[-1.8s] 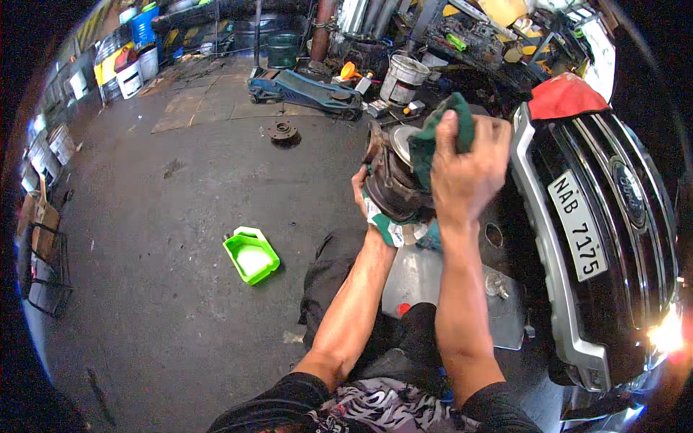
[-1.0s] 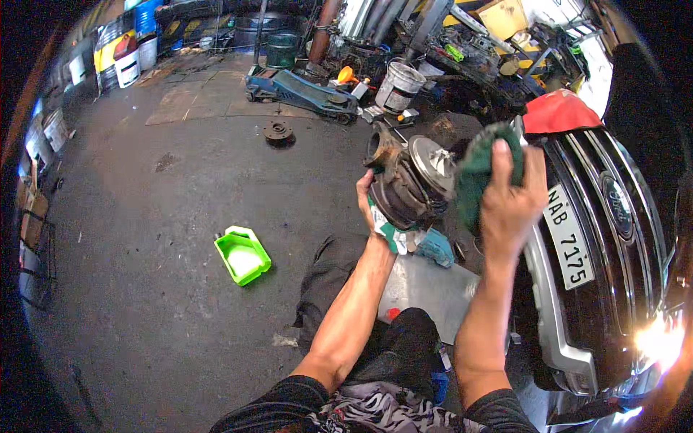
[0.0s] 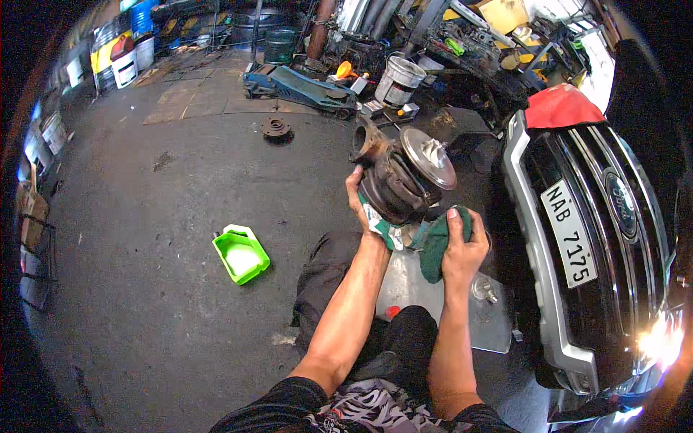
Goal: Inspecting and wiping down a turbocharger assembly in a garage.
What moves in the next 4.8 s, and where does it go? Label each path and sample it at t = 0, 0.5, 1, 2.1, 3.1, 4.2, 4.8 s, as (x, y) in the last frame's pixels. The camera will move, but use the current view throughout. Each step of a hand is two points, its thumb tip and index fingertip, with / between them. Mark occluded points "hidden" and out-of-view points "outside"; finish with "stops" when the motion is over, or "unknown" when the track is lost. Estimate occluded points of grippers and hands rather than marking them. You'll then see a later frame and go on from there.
turbocharger assembly: (404, 172) (406, 174) (394, 174) (387, 177) (385, 177) (385, 185) (389, 182)
dark green scouring pad: (437, 242) (409, 252) (415, 245) (410, 279) (396, 272) stops
left hand: (354, 167)/(382, 152) (350, 169)/(379, 149) (345, 172)/(369, 156) (333, 183)/(367, 158) (329, 182)/(367, 154) (347, 177)/(383, 155) (348, 174)/(383, 153)
right hand: (454, 212)/(455, 211) (420, 208)/(429, 193) (418, 207)/(433, 179) (426, 261)/(415, 259) (495, 182)/(477, 150) (392, 177)/(395, 136) (397, 179)/(396, 135)

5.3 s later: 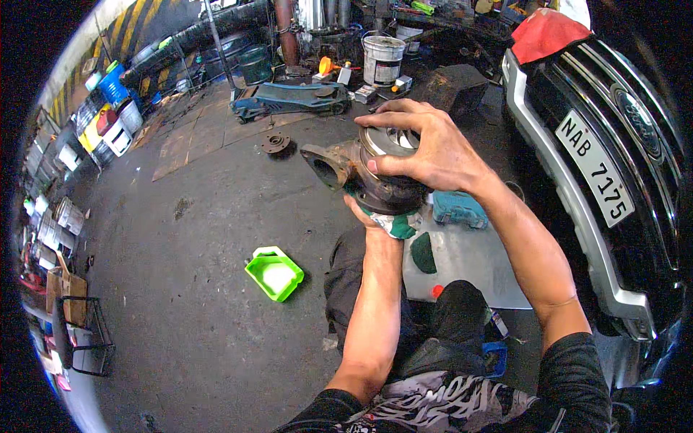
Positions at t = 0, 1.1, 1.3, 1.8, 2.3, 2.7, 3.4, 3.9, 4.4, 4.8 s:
turbocharger assembly: (381, 171) (392, 166) (389, 168) (389, 169) (387, 163) (382, 165) (387, 166) (399, 162) (405, 162) (406, 166)
left hand: (342, 171)/(373, 138) (348, 184)/(387, 140) (347, 182)/(386, 140) (350, 178)/(386, 141) (337, 175)/(365, 147) (334, 177)/(363, 149) (337, 177)/(369, 144) (336, 179)/(365, 145) (342, 178)/(370, 145) (347, 180)/(378, 146)
right hand: (382, 168)/(367, 122) (399, 166)/(390, 118) (396, 166)/(387, 118) (394, 167)/(383, 117) (486, 127)/(472, 98) (466, 195)/(452, 183) (531, 152)/(507, 64) (496, 133)/(526, 53) (513, 121)/(525, 48) (544, 167)/(537, 50)

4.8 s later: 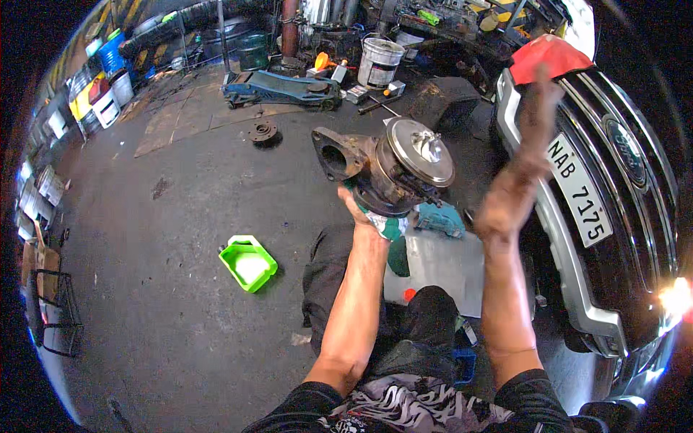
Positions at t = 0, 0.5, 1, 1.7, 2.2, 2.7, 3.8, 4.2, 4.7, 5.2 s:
turbocharger assembly: (396, 167) (402, 167) (385, 164) (382, 163) (393, 166) (393, 166) (386, 165) (389, 166) (386, 165) (379, 171)
green and white rag: (389, 225) (392, 225) (382, 226) (379, 225) (385, 226) (385, 228) (378, 228) (377, 228) (372, 228) (369, 231)
left hand: (337, 174)/(372, 144) (342, 167)/(372, 141) (336, 167)/(367, 144) (334, 174)/(366, 143) (338, 166)/(370, 143) (341, 162)/(369, 143) (332, 166)/(358, 146) (336, 164)/(365, 146) (335, 165)/(368, 149) (327, 173)/(361, 155)
right hand: (537, 178)/(543, 74) (471, 123)/(470, 85) (420, 185)/(438, 115) (390, 193)/(450, 129) (420, 188)/(465, 148) (401, 180)/(412, 144) (394, 179)/(404, 144) (399, 185)/(405, 153) (400, 187)/(406, 145) (442, 193)/(431, 181)

